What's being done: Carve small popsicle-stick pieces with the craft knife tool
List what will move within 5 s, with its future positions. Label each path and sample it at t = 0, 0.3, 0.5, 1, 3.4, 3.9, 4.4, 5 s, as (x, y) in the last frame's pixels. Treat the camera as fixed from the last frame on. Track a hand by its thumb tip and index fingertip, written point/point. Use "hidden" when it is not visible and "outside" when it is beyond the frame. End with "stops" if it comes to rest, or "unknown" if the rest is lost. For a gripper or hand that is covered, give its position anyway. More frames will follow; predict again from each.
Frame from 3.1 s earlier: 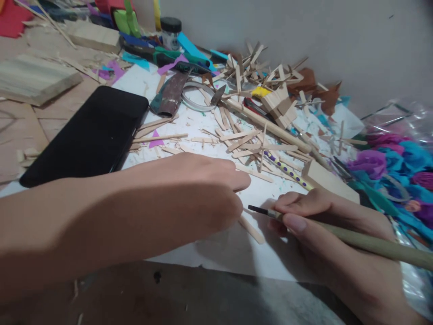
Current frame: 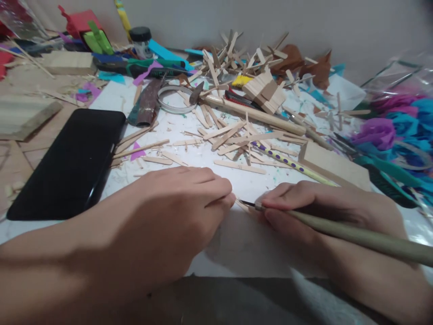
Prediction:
craft knife with olive-green handle: (342, 232) (345, 235) (345, 229) (364, 228) (351, 229) (350, 226) (350, 217) (341, 231)
wooden popsicle stick: (242, 206) (243, 206) (243, 206) (243, 192) (244, 191) (244, 192) (239, 191) (236, 214)
left hand: (197, 219)/(210, 227) (199, 223)/(210, 230) (197, 224)/(210, 230) (215, 229)/(225, 235) (210, 229)/(212, 239) (208, 228)/(210, 239) (230, 237)/(216, 242) (194, 213)/(205, 229)
right hand: (261, 208)/(264, 216) (265, 208)/(268, 221) (268, 203)/(273, 215) (270, 199)/(272, 209) (262, 198)/(265, 210) (264, 197)/(266, 210) (270, 193)/(275, 208) (257, 203)/(256, 212)

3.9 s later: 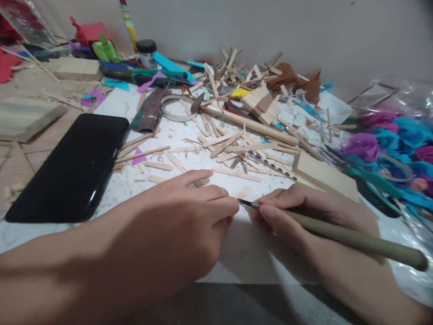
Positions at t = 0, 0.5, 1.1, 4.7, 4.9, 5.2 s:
craft knife with olive-green handle: (335, 233) (335, 225) (327, 238) (305, 252) (317, 251) (354, 241)
wooden popsicle stick: (240, 199) (236, 198) (232, 220) hidden hidden (231, 202)
left hand: (205, 234)/(206, 245) (225, 243)/(212, 248) (191, 219)/(201, 234) unknown
right hand: (258, 204)/(260, 217) (264, 201)/(268, 215) (252, 210)/(250, 219) (245, 221)/(249, 240) (253, 211)/(256, 234) (273, 201)/(275, 221)

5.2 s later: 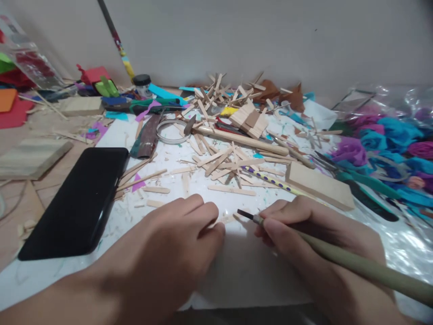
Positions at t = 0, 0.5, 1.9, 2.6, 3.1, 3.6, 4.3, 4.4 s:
craft knife with olive-green handle: (335, 255) (321, 251) (310, 264) (312, 274) (321, 260) (311, 240) (322, 261) (322, 261)
wooden popsicle stick: (227, 219) (229, 219) (235, 225) (235, 226) (236, 225) (226, 224) (235, 242) (235, 242)
left hand: (201, 243)/(211, 253) (203, 245)/(208, 259) (210, 256)/(213, 261) (204, 252)/(214, 258) (208, 253)/(211, 261) (224, 264)/(225, 282) (211, 240)/(218, 247) (211, 243)/(218, 246)
right hand: (262, 218)/(266, 237) (248, 225)/(249, 238) (251, 232)/(258, 258) (250, 234)/(265, 264) (255, 227)/(261, 247) (250, 216)/(249, 217) (246, 236)/(251, 251) (247, 234)/(249, 247)

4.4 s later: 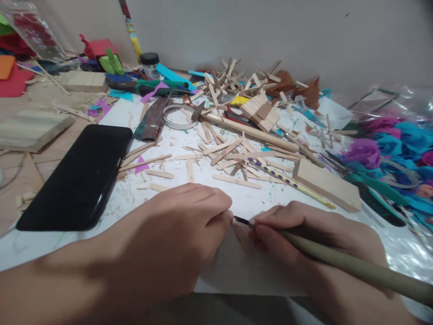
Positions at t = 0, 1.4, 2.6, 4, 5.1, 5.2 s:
craft knife with olive-green handle: (335, 258) (338, 258) (326, 248) (343, 229) (318, 221) (315, 220)
wooden popsicle stick: (238, 233) (234, 234) (229, 239) (241, 241) (234, 236) (234, 236)
left hand: (213, 231)/(221, 235) (232, 237)/(228, 223) (227, 248)/(230, 242) unknown
right hand: (253, 226)/(253, 239) (258, 230)/(256, 239) (253, 229)/(258, 243) (282, 205)/(280, 220) (256, 223)/(259, 239) (255, 222)/(255, 238)

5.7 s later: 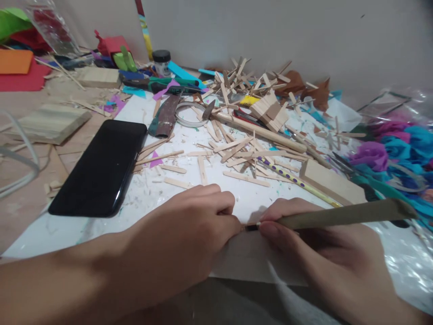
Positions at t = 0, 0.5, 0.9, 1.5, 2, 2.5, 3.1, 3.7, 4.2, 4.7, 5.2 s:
craft knife with olive-green handle: (328, 218) (328, 219) (338, 242) (330, 222) (326, 221) (337, 240) (337, 211) (333, 225) (322, 228) (318, 231) (322, 237)
wooden popsicle stick: (244, 228) (242, 228) (241, 230) (242, 229) (240, 228) (242, 239) (246, 256) (239, 241) (238, 242) (237, 242) (239, 246)
right hand: (263, 219)/(262, 230) (264, 222)/(265, 233) (257, 224)/(259, 245) (258, 217)/(260, 232) (257, 219)/(257, 233) (252, 224)/(251, 242) (267, 216)/(272, 221) (262, 224)/(259, 234) (262, 226)/(259, 231) (259, 230)/(259, 246) (252, 228)/(247, 248)

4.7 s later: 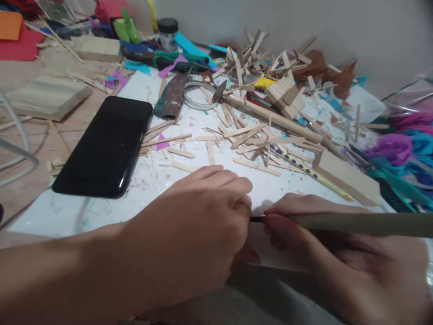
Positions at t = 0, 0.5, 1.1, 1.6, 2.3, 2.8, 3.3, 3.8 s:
craft knife with olive-green handle: (348, 222) (349, 228) (356, 217) (361, 243) (321, 233) (308, 229) (317, 232) (330, 229)
left hand: (243, 233)/(233, 234) (238, 233)/(236, 227) (259, 249)/(239, 224) (255, 246)/(239, 220) (258, 257)/(239, 217) (256, 253)/(241, 217) (259, 256)/(241, 216) (254, 252)/(236, 223)
right hand: (275, 218)/(276, 234) (268, 216)/(260, 236) (322, 202)/(326, 238) (336, 221)/(326, 236) (317, 234)/(305, 242) (299, 236)/(288, 228) (306, 234)/(301, 227) (314, 230)/(303, 230)

